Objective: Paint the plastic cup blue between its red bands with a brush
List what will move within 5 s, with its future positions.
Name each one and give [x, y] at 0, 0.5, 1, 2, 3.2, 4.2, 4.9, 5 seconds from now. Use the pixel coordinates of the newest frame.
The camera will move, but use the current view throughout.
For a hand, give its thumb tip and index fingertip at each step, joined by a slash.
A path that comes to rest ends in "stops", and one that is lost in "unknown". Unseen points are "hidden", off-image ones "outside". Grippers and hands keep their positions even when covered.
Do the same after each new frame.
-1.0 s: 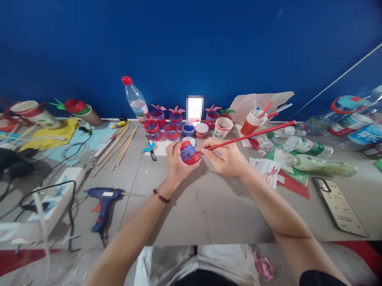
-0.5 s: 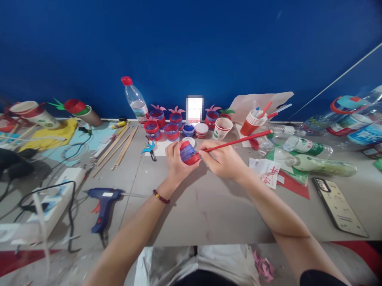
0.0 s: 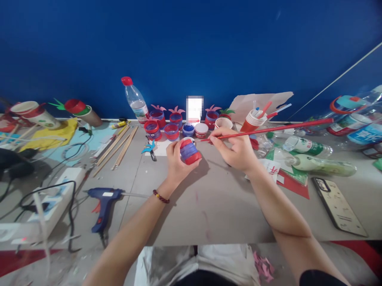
red plastic cup with blue band: [190, 152] [192, 148] [202, 151] [196, 149] [199, 150] [195, 152] stops
long red paintbrush: [260, 132] [232, 153] [224, 159] [269, 130] [250, 120] [234, 128] stops
right hand: [213, 141]/[210, 147] [206, 153]/[202, 131] [208, 163]/[201, 135] [228, 122]/[222, 123] [216, 136]/[212, 140] [206, 140]/[203, 145] [209, 139]/[205, 144] [206, 141]/[203, 146]

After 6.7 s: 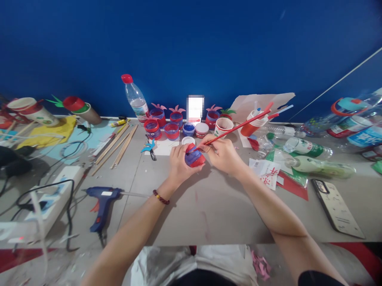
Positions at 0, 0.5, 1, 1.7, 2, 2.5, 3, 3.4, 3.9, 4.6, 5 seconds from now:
long red paintbrush: [230, 131] [242, 122] [227, 130] [239, 121] [233, 123] [240, 119] [228, 127] [234, 121] [238, 120] [237, 120] [244, 118]
right hand: [203, 145]/[200, 150] [210, 138]/[208, 143] [201, 146]/[199, 151] [210, 137]/[211, 142] [205, 139]/[209, 144] [214, 132]/[218, 137] [200, 145]/[203, 148] [208, 136]/[213, 141] [215, 131]/[217, 134] [214, 130]/[219, 134] [219, 129]/[222, 132]

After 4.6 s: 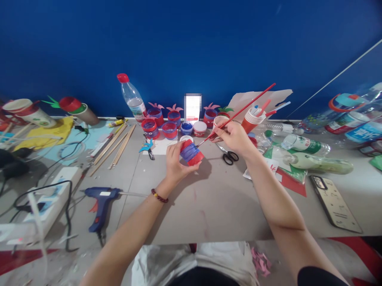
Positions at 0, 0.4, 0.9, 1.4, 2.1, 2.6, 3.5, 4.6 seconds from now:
red plastic cup with blue band: [191, 153] [190, 151] [190, 151] [190, 149] [196, 149] [200, 152] [195, 153] [194, 154]
long red paintbrush: [233, 118] [239, 115] [235, 117] [244, 113] [217, 154] [218, 156] [242, 118] [241, 120]
left hand: [201, 161]/[187, 142] [198, 159]/[184, 141] [198, 159]/[184, 142] [199, 159]/[183, 140] [199, 164]/[184, 140] [203, 168]/[190, 140] [200, 162]/[189, 142] [201, 163]/[189, 144]
right hand: [210, 128]/[216, 132] [215, 127]/[219, 130] [208, 132]/[212, 136] [216, 126]/[219, 131] [204, 162]/[196, 134] [206, 165]/[197, 135] [214, 130]/[213, 134] [210, 135]/[209, 143]

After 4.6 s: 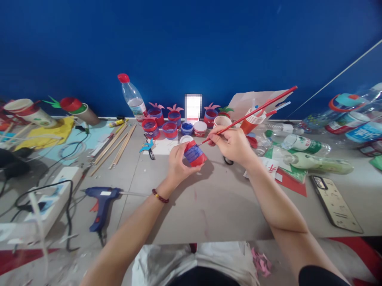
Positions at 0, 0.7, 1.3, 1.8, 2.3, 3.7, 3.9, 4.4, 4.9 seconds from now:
red plastic cup with blue band: [194, 154] [194, 154] [193, 154] [193, 155] [194, 155] [183, 144] [183, 143] [186, 146] [205, 150]
long red paintbrush: [242, 120] [238, 122] [238, 123] [234, 124] [239, 116] [258, 112] [258, 112] [274, 109] [270, 106]
left hand: [201, 163]/[190, 144] [201, 163]/[191, 144] [200, 162]/[189, 143] [201, 162]/[191, 144] [200, 162]/[190, 143] [172, 142]/[192, 145] [172, 143]/[193, 145] [174, 142]/[192, 143] [203, 161]/[195, 142]
right hand: [210, 135]/[209, 143] [207, 137]/[206, 146] [207, 137]/[206, 146] [201, 139]/[202, 145] [207, 131]/[210, 139] [232, 114]/[228, 120] [230, 115]/[226, 120] [233, 111]/[232, 113] [238, 103]/[240, 105]

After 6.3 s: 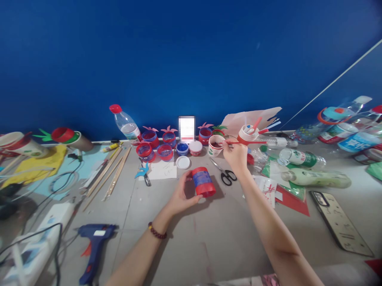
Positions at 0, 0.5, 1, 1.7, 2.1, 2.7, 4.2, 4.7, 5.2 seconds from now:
red plastic cup with blue band: [203, 182] [203, 182] [202, 181] [200, 179] [196, 176] [193, 177] [206, 206] [196, 184] [188, 176]
long red paintbrush: [241, 143] [241, 143] [242, 141] [250, 138] [281, 139] [253, 143] [199, 167] [234, 150] [227, 150]
left hand: [201, 197]/[193, 171] [202, 196]/[193, 171] [201, 196]/[191, 171] [199, 195]/[188, 171] [198, 191]/[184, 170] [196, 191]/[181, 172] [204, 233]/[196, 190] [198, 198]/[185, 177] [193, 186]/[179, 171]
right hand: [224, 142]/[223, 145] [224, 143]/[223, 145] [226, 142]/[224, 144] [231, 138]/[231, 140] [248, 133]/[252, 135] [238, 140]/[238, 143] [185, 170]/[183, 172] [206, 149]/[207, 152] [204, 159]/[207, 162]

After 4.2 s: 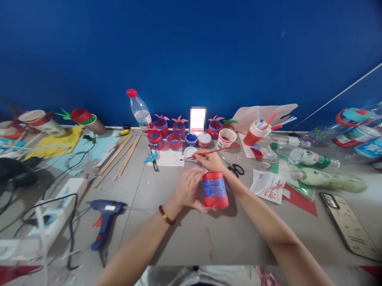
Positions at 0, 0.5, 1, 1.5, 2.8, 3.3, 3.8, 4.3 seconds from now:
red plastic cup with blue band: [215, 190] [207, 168] [199, 161] [198, 161] stops
long red paintbrush: [210, 153] [252, 132] [243, 133] [250, 130] [243, 134] [237, 138] [244, 133] [245, 137]
left hand: [212, 214]/[206, 174] [208, 182]/[196, 160] [202, 171]/[190, 155] stops
right hand: [196, 155]/[194, 157] [223, 130]/[221, 136] [221, 140]/[221, 146] [222, 138]/[224, 143] [215, 146]/[217, 154] [211, 152]/[213, 159] [218, 145]/[220, 152] [214, 152]/[215, 161]

